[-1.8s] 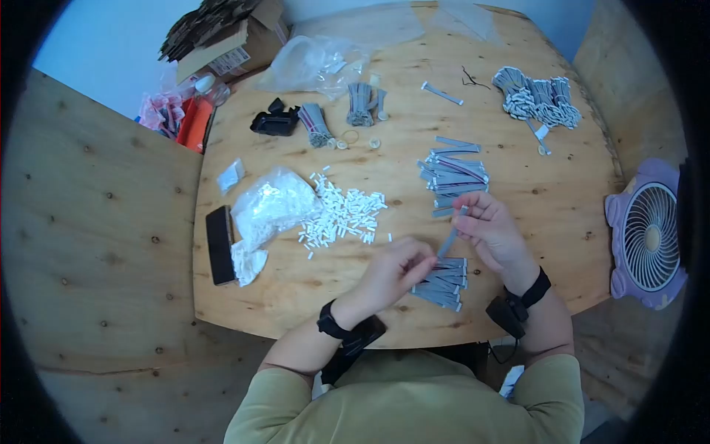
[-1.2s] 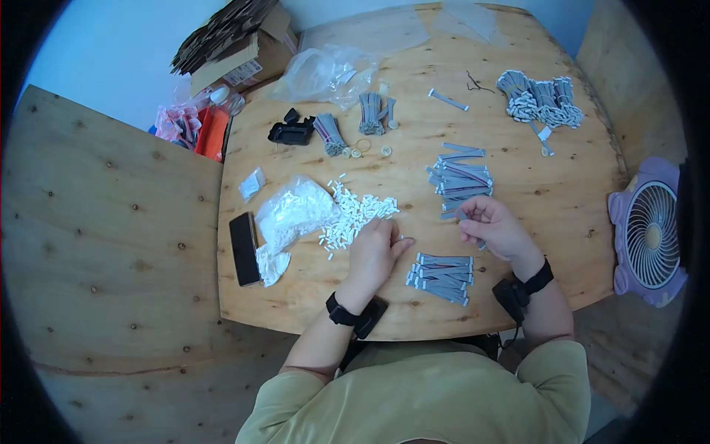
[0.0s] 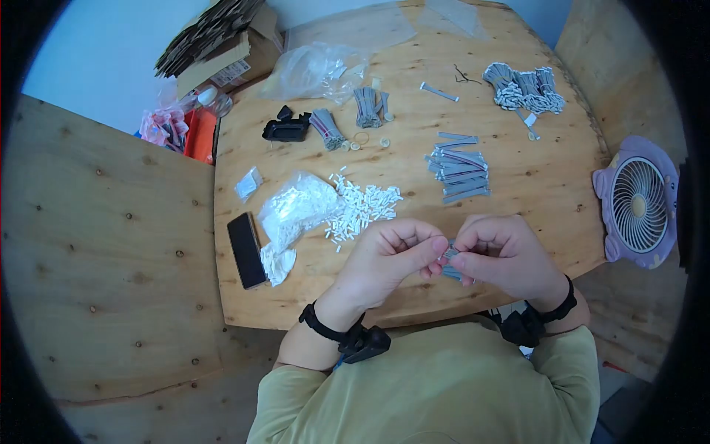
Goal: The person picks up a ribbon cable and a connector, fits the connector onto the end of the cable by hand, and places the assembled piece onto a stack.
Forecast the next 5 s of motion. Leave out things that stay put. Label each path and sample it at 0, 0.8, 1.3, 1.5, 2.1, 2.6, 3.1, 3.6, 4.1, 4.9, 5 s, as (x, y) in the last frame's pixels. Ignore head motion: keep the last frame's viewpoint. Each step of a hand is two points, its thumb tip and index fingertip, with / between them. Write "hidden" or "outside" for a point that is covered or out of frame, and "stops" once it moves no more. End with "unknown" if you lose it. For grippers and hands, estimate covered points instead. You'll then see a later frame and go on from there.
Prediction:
grey ribbon cable: (451, 254) (456, 258) (464, 258) (466, 256) (475, 250) (482, 256) (483, 257) (485, 255) (484, 250) stops
small white connector: (443, 256) (444, 264) (453, 258) (457, 255) (467, 248) (474, 256) (478, 258) (479, 258) (476, 249) stops
left hand: (439, 244)/(446, 246) (441, 246)/(450, 254) (450, 260)/(454, 253) (450, 256)/(454, 249) (457, 244)/(464, 236) (463, 249)/(471, 245) (469, 251)/(473, 248) (469, 250)/(475, 247) (467, 256)/(473, 242) stops
right hand: (459, 259)/(458, 261) (466, 265)/(465, 267) (468, 266)/(472, 268) (470, 265)/(471, 264) (483, 253)/(481, 257) (487, 265)/(489, 263) (486, 264)/(490, 265) (488, 260)/(491, 262) (485, 257)/(487, 257) stops

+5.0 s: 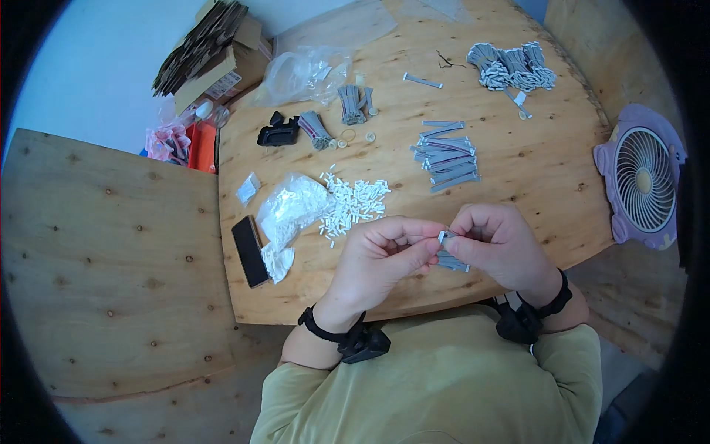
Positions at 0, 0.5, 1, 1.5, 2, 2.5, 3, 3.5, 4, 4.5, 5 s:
grey ribbon cable: (450, 236) (451, 239) (446, 239) (444, 237) (442, 241) (443, 241) (445, 241) (445, 242) (442, 238) (441, 228) (436, 227)
small white connector: (442, 236) (443, 238) (437, 236) (435, 232) (437, 234) (438, 236) (440, 235) (441, 236) (439, 233) (418, 230) (413, 230)
left hand: (433, 249)/(437, 231) (434, 250)/(440, 234) (430, 246)/(436, 230) (423, 239)/(430, 225) (424, 242)/(431, 227) (426, 241)/(435, 227) (429, 242)/(435, 228) (432, 248)/(439, 233) (435, 240)/(438, 229) (421, 236)/(413, 243) (370, 225)/(368, 225)
right hand: (451, 242)/(452, 246) (451, 246)/(453, 247) (455, 239)/(455, 237) (457, 238)/(459, 239) (452, 237)/(457, 240) (454, 237)/(457, 241) (454, 238)/(460, 241) (456, 239)/(458, 243) (449, 239)/(452, 237) (460, 201)/(462, 198) (447, 189)/(446, 188)

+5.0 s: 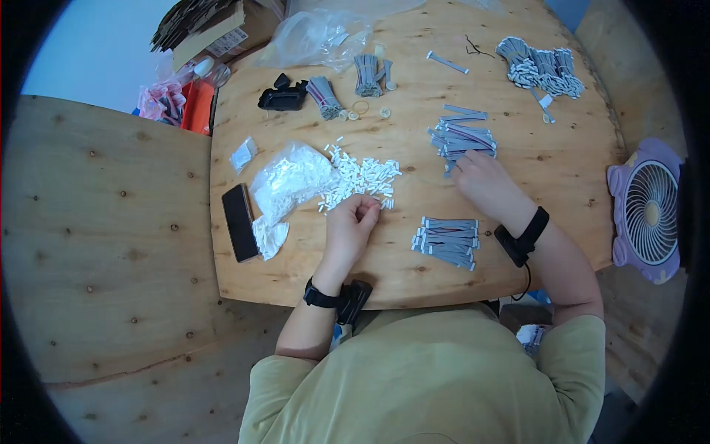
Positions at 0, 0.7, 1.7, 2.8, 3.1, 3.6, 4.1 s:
grey ribbon cable: (466, 169) (459, 189) (449, 212) (450, 233) (452, 235) (454, 228) (452, 237)
small white connector: hidden (391, 205) (390, 200) (437, 231) (438, 232) (439, 235) (441, 238)
left hand: (378, 209)/(375, 208) (397, 209)/(392, 200) (394, 210)/(391, 197) (429, 238)/(434, 232) (438, 236)/(443, 232) (434, 228)/(441, 225) (433, 235)/(442, 228)
right hand: (465, 182)/(464, 181) (468, 195)/(468, 190) (449, 222)/(451, 218) (460, 243)/(457, 241) (458, 244)/(457, 242) (457, 239)/(453, 235) (460, 247)/(461, 244)

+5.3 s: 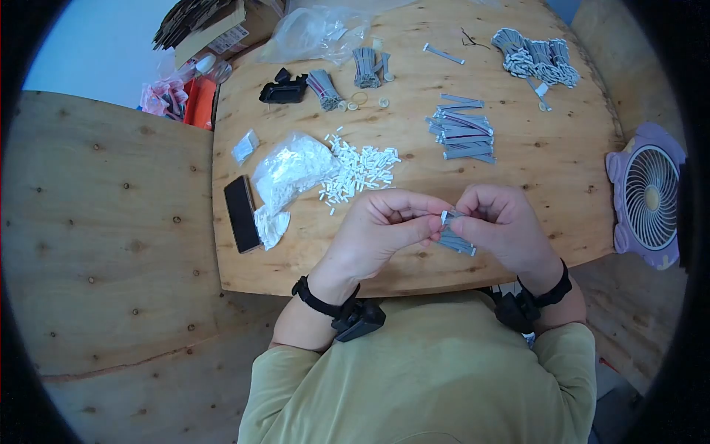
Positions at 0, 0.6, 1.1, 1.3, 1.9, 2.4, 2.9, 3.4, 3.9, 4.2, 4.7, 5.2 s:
left hand: (436, 225)/(444, 207) (434, 220)/(438, 208) (436, 221)/(440, 206) (429, 218)/(434, 203) (437, 205)/(436, 206) (437, 208)/(439, 204) (435, 205)/(437, 200) (432, 205)/(438, 197) (428, 210)/(435, 203) (428, 212)/(436, 205) (433, 215)/(439, 203) (435, 224)/(438, 210)

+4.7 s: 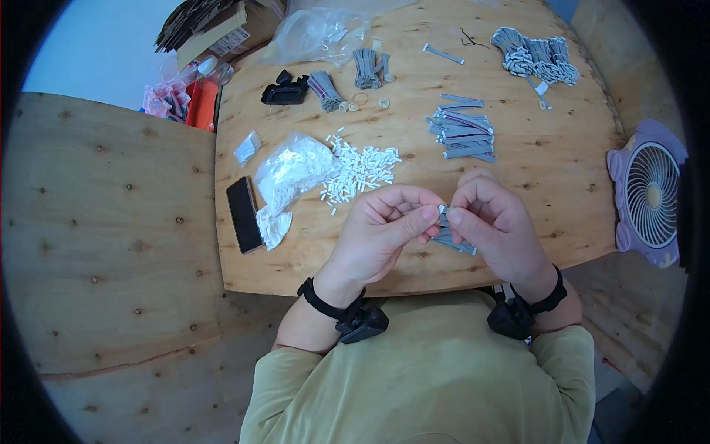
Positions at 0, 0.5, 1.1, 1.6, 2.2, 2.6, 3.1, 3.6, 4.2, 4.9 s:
small white connector: (442, 208) (444, 213) (433, 208) (427, 206) (424, 205) hidden hidden hidden hidden hidden
grey ribbon cable: hidden hidden hidden (457, 153) (452, 154) (455, 155) (445, 214) (465, 223) (471, 224) (442, 216)
left hand: (431, 212)/(437, 201) (434, 222)/(437, 207) (443, 220)/(443, 215) (429, 214)/(422, 219) (399, 210)/(396, 209) (428, 226)/(426, 217) (421, 224)/(418, 223) (381, 198)/(376, 194) (383, 193)/(384, 196) (429, 210)/(436, 213)
right hand: (454, 216)/(459, 217) (457, 223)/(460, 222) (454, 224)/(457, 223) (474, 168)/(477, 167) (468, 152)/(464, 149) (469, 162)/(473, 158) (468, 222)/(465, 215) (485, 199)/(480, 180) (468, 223)/(468, 221) (452, 224)/(451, 224)

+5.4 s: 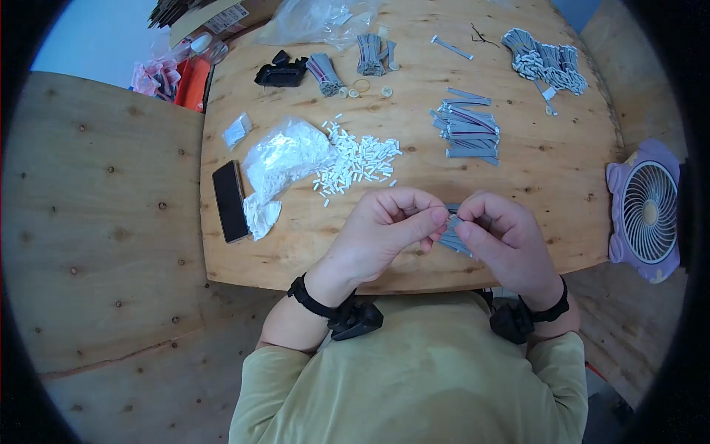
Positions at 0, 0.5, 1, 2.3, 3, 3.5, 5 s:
grey ribbon cable: (454, 221) (454, 219) (456, 217) (465, 222) (462, 220) (466, 218) (469, 220)
left hand: (438, 213)/(444, 216) (440, 217)/(445, 215) (443, 213)/(449, 211) (442, 221)/(453, 214) (446, 229)/(451, 214) (445, 230)/(451, 215) (451, 228)/(458, 215)

